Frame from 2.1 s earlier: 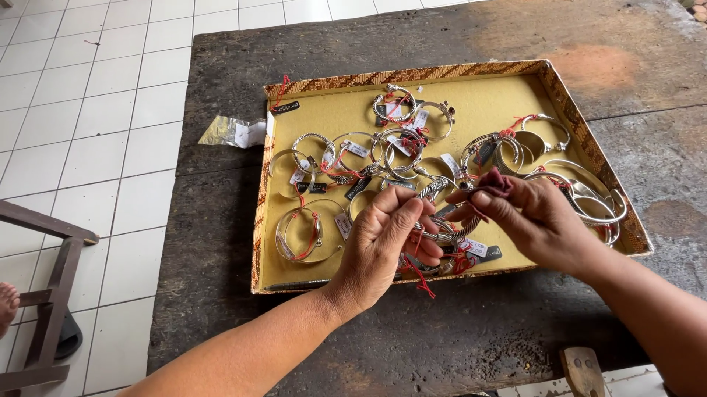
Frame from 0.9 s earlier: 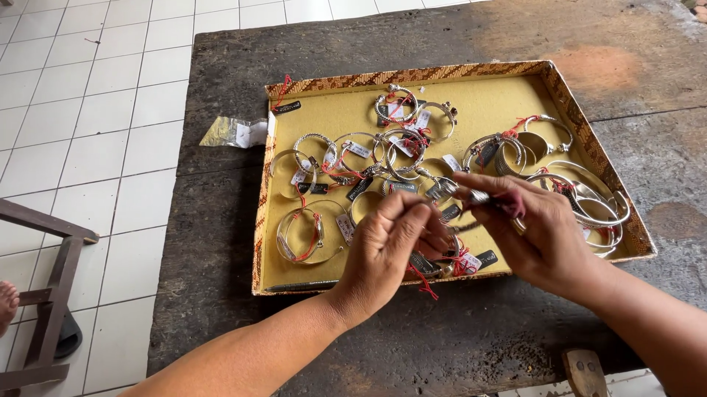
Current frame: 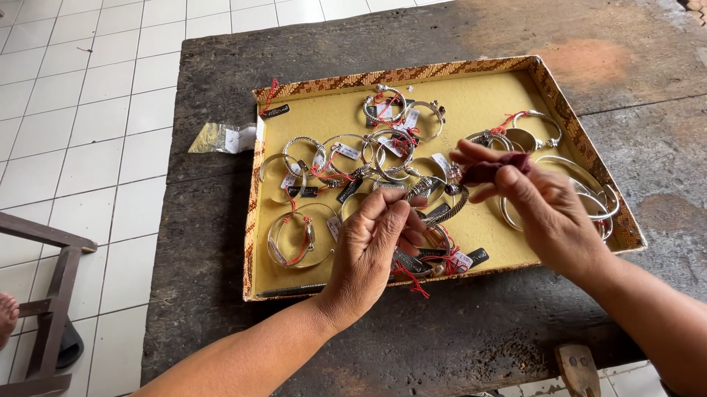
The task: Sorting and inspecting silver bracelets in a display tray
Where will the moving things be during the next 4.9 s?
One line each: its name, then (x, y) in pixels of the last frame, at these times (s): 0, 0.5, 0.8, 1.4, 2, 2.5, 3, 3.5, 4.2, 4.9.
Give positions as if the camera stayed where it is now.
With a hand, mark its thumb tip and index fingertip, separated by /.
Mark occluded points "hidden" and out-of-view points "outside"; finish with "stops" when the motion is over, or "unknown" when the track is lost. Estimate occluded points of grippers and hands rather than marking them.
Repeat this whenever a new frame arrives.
twisted silver cuff bracelet: (435, 200) (433, 201) (438, 215) (447, 217) (438, 208) (443, 208) (443, 221) (442, 224) (440, 218) (440, 214)
maroon polishing cloth: (494, 170) (493, 178) (458, 205) (467, 206) (471, 180) (460, 203) (455, 207) (455, 206) (448, 208) (496, 180)
left hand: (402, 207)/(419, 204) (406, 208)/(421, 206) (424, 223)/(431, 230) (437, 236)/(434, 237) (428, 225)/(426, 231) (438, 234)/(435, 243) (430, 225)/(438, 237) (417, 213)/(432, 226) (419, 214)/(428, 228) (431, 224)/(431, 230)
right hand: (502, 174)/(462, 145) (508, 182)/(485, 160) (450, 207)/(448, 186) (463, 204)/(454, 227) (501, 161)/(461, 175) (448, 209)/(446, 205) (455, 201)/(446, 191) (457, 201)/(454, 182) (448, 211)/(437, 174) (503, 153)/(484, 145)

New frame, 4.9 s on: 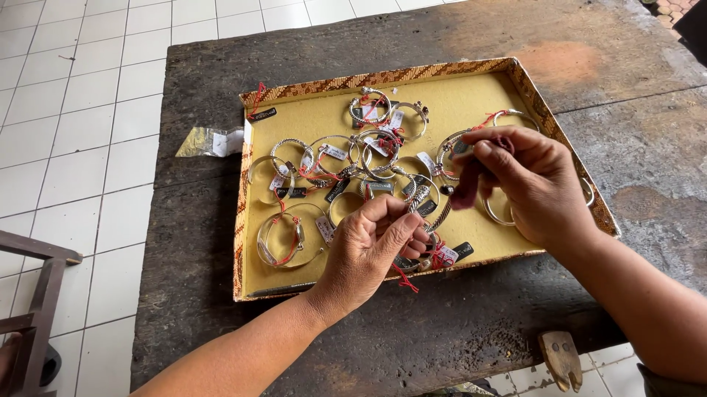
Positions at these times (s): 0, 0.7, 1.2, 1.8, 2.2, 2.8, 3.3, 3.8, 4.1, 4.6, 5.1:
twisted silver cuff bracelet: (424, 210) (423, 209) (439, 223) (439, 226) (418, 238) (419, 221) (424, 216) (431, 226) (428, 232) (438, 238) (432, 232)
maroon polishing cloth: (475, 174) (433, 202) (454, 180) (434, 213) (414, 200) (433, 206) (440, 182) (423, 210) (455, 223) (423, 223) (438, 212)
left hand: (416, 219)/(416, 225) (420, 226)/(420, 232) (404, 211)/(412, 218) (423, 230)/(426, 217) (412, 220)/(426, 216) (401, 219)/(437, 204) (422, 249)/(429, 185) (442, 274)/(429, 192) (432, 262)/(435, 210) (442, 279)/(434, 201) (444, 275)/(431, 197)
right hand: (480, 148)/(463, 141) (447, 199)/(418, 178) (479, 151)/(447, 154) (445, 213)/(428, 204) (435, 215)/(403, 178) (434, 206)/(424, 188) (442, 192)/(427, 171) (420, 217)/(442, 213) (431, 213)/(452, 218) (419, 226)/(435, 221) (422, 215)/(445, 216)

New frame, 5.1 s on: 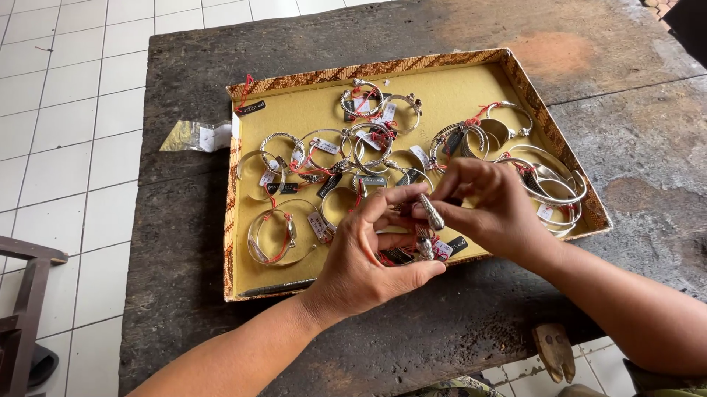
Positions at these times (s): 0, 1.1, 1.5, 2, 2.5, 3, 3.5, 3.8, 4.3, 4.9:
twisted silver cuff bracelet: (428, 226) (421, 227) (414, 208) (428, 224) (420, 213) (400, 198) (404, 196) (416, 188) (415, 193) (418, 195)
maroon polishing cloth: (433, 206) (452, 211) (438, 185) (419, 208) (409, 235) (442, 185) (440, 218) (441, 176) (444, 175) (468, 179)
left hand: (441, 270)/(426, 191) (428, 253)/(429, 206) (429, 245)/(408, 170) (437, 266)/(421, 183) (426, 245)/(412, 176) (416, 233)/(396, 163) (396, 207)/(388, 168) (391, 198)/(402, 198) (392, 203)/(401, 210) (398, 206)/(401, 211)
right hand: (417, 209)/(441, 210) (425, 206)/(450, 209) (444, 184)/(450, 182) (414, 216)/(420, 209) (420, 235)/(423, 233) (446, 183)/(449, 177) (417, 238)/(410, 231) (431, 187)/(430, 182) (432, 186)/(419, 157) (435, 198)/(446, 156)

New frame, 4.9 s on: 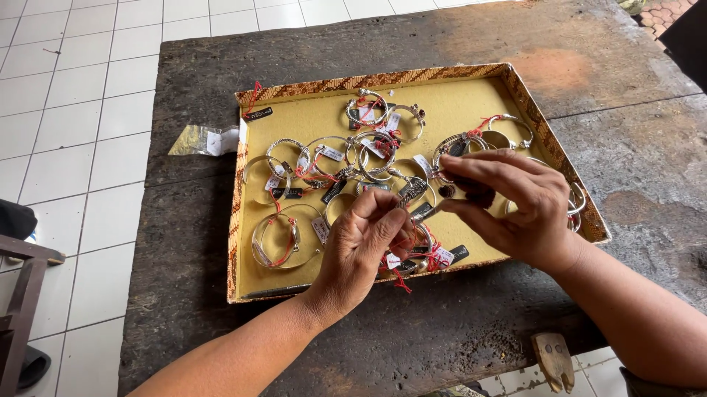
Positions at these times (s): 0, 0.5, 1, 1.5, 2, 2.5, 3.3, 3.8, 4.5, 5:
twisted silver cuff bracelet: (422, 202) (424, 210) (422, 221) (418, 194) (442, 205) (441, 203) (417, 189) (415, 189) (430, 216) (419, 200)
maroon polishing cloth: (471, 187) (440, 196) (452, 176) (463, 159) (420, 187) (440, 193) (450, 193) (437, 175) (443, 190) (445, 179)
left hand: (401, 212)/(404, 218) (422, 232)/(416, 235) (421, 230)/(423, 229) (392, 214)/(398, 216) (420, 239)/(421, 237) (421, 234)/(428, 243) (409, 213)/(418, 208) (406, 217)/(414, 213) (432, 252)/(434, 244) (408, 222)/(417, 223)
right hand: (439, 205)/(450, 164) (443, 195)/(427, 184) (428, 221)/(408, 197) (485, 148)/(436, 141) (437, 204)/(409, 184) (444, 196)/(430, 179) (444, 187)/(442, 205) (454, 164)/(420, 183) (432, 201)/(431, 183) (456, 168)/(432, 146)

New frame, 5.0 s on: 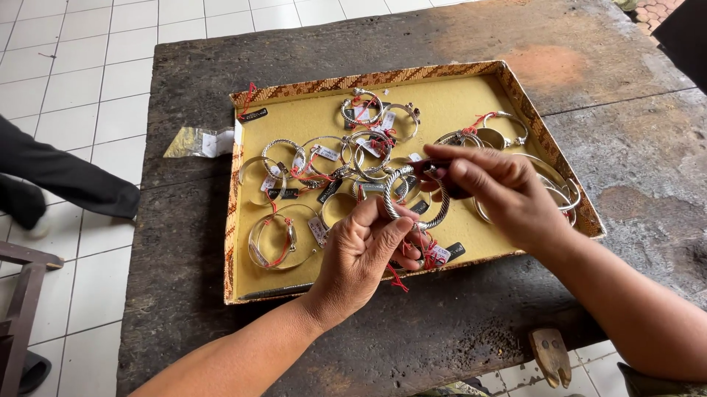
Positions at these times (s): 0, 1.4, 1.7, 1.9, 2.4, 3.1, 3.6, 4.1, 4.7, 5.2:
twisted silver cuff bracelet: (416, 197) (410, 198) (421, 209) (425, 212) (426, 207) (413, 203) (400, 189) (440, 222) (398, 207) (401, 213)
maroon polishing cloth: (442, 176) (429, 186) (445, 198) (446, 173) (444, 177) (438, 191) (426, 191) (436, 203) (424, 241) (421, 243)
left hand: (406, 220)/(415, 221) (386, 204)/(408, 206) (388, 209)/(405, 227) (389, 207)/(403, 230) (393, 211)/(407, 232) (389, 215)/(404, 237) (367, 198)/(391, 224) (445, 263)/(454, 262) (406, 220)/(387, 157) (403, 220)/(406, 164)
right hand: (453, 166)/(428, 144) (437, 194)/(422, 165) (450, 176)/(426, 198) (464, 154)/(427, 144) (456, 171)/(429, 170) (431, 206)/(423, 175) (445, 175)/(412, 184) (432, 202)/(426, 195) (421, 247)/(403, 227) (423, 248)/(410, 235)

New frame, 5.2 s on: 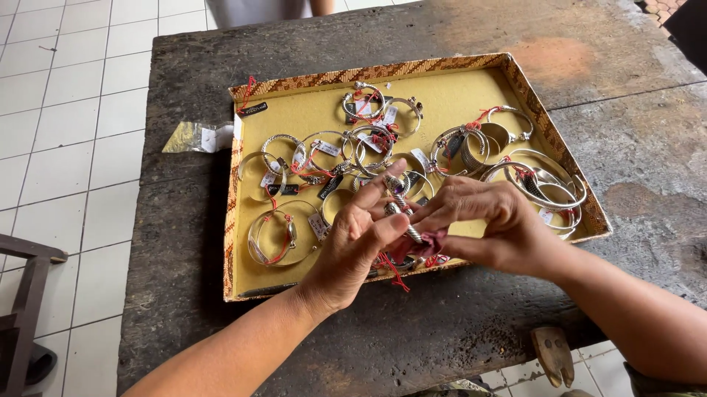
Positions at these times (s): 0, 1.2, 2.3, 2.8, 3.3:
twisted silver cuff bracelet: (402, 212) (393, 215) (420, 217) (415, 197) (413, 195)
maroon polishing cloth: (422, 243) (418, 210) (439, 196) (446, 177) (432, 185)
left hand: (404, 219)/(408, 161) (430, 243)/(390, 200) (417, 237)/(416, 242) (405, 216)/(410, 218) (397, 218)/(412, 224)
right hand: (424, 248)/(411, 234) (422, 235)/(415, 223) (437, 201)/(425, 198) (448, 183)/(430, 175) (435, 194)/(413, 187)

